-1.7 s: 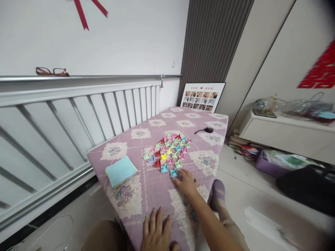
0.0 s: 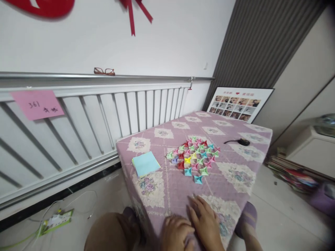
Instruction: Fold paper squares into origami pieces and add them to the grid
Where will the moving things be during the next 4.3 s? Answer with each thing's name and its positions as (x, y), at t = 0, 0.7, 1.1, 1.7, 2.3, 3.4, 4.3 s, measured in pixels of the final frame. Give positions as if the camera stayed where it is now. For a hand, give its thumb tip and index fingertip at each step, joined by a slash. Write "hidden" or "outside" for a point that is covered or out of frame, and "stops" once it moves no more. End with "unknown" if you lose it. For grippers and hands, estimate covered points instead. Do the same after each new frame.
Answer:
left hand: (185, 237)/(192, 227) (149, 172)/(149, 167) (148, 166)/(148, 165) (144, 162)/(145, 165) (145, 163)/(145, 167) (151, 169)/(149, 171) (147, 166)/(145, 166)
right hand: (193, 205)/(193, 197) (190, 206)/(188, 201) stops

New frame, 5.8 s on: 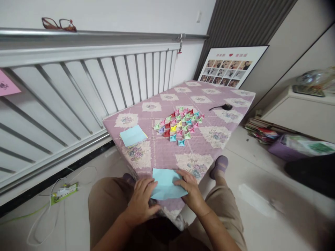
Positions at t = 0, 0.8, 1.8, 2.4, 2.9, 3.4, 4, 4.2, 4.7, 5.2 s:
light blue paper square: (167, 184) (167, 179) (167, 176) (166, 178) (166, 177) stops
left hand: (160, 203)/(159, 184) (157, 184)/(156, 173) (170, 207)/(170, 181) (162, 210)/(161, 182) (157, 194)/(160, 180) (152, 186)/(157, 181) (154, 182)/(154, 184) (154, 180)/(152, 183) (154, 178)/(151, 181) (154, 178)/(151, 180)
right hand: (179, 186)/(174, 184) (179, 180)/(182, 186) (160, 197)/(161, 175) (172, 198)/(172, 176) (166, 187)/(164, 183) (165, 187)/(164, 182) (168, 184)/(170, 189) (169, 182)/(172, 188) stops

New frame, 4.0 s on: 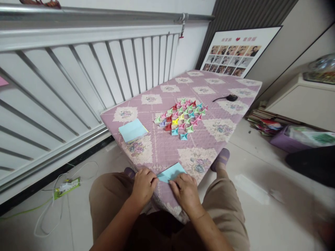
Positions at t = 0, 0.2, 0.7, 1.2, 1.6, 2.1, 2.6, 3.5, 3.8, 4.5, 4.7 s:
left hand: (156, 178)/(156, 180) (156, 176)/(154, 179) (156, 174)/(153, 177) (156, 174)/(153, 176) (164, 184)/(166, 179) (161, 181)/(163, 180) (153, 157)/(155, 152) (167, 185)/(171, 184) (165, 181)/(169, 179) (162, 174)/(159, 177) (162, 174)/(158, 177)
right hand: (171, 180)/(173, 185) (171, 178)/(174, 184) (171, 177)/(175, 184) (171, 177)/(175, 184) (171, 177)/(175, 182) (172, 181)/(172, 181) (174, 168)/(175, 172) (179, 174)/(178, 176) (177, 184)/(174, 178) (174, 174)/(178, 179) (174, 174)/(178, 179)

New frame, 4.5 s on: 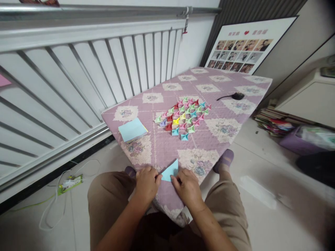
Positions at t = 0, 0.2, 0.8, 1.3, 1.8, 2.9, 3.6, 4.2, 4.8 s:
light blue paper square: (171, 171) (171, 171) (170, 172) (172, 170) (171, 171) (168, 181) (164, 195) (168, 198) (170, 202)
left hand: (160, 175)/(157, 178) (160, 175)/(156, 178) (159, 176)/(159, 175) (171, 195)/(173, 179) (168, 196)/(170, 178) (164, 185)/(165, 185) (159, 192)/(161, 197) (159, 195)/(168, 188) (162, 201)/(165, 200)
right hand: (172, 176)/(177, 181) (172, 175)/(177, 181) (173, 175)/(176, 180) (175, 175)/(179, 166) (175, 178)/(176, 173) (186, 191)/(191, 177) (171, 197)/(170, 202) (171, 193)/(172, 200) (174, 198)/(169, 201)

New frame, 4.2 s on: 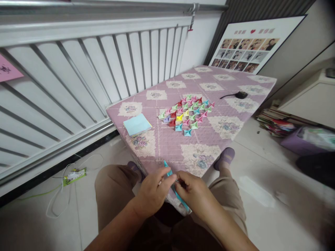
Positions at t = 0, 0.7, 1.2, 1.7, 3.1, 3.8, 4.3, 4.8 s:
light blue paper square: (174, 185) (176, 189) (171, 196) (175, 200) (178, 179) (178, 181) (178, 171) (178, 170)
left hand: (166, 183)/(174, 175) (168, 188)/(171, 188) (164, 189)/(172, 196) (167, 205)/(167, 203) (176, 185)/(179, 189) (173, 186)/(173, 191) (166, 185)/(169, 188) (181, 198)/(181, 182)
right hand: (177, 181)/(178, 187) (180, 185)/(175, 188) (182, 204)/(172, 201) (182, 199)/(180, 203) (183, 177)/(184, 183) (181, 171)/(182, 176) (180, 163)/(180, 165) (182, 161)/(180, 158)

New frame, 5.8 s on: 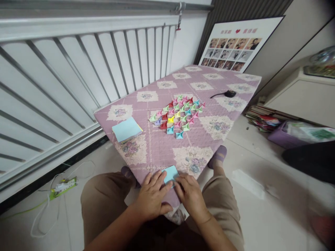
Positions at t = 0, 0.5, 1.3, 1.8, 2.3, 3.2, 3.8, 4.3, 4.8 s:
right hand: (176, 182)/(174, 178) (173, 174)/(174, 165) (176, 175)/(175, 169) (176, 176)/(175, 169) (176, 175)/(175, 171) (175, 175)/(173, 170) (174, 177)/(171, 172) (173, 179)/(170, 174) (177, 176)/(177, 173)

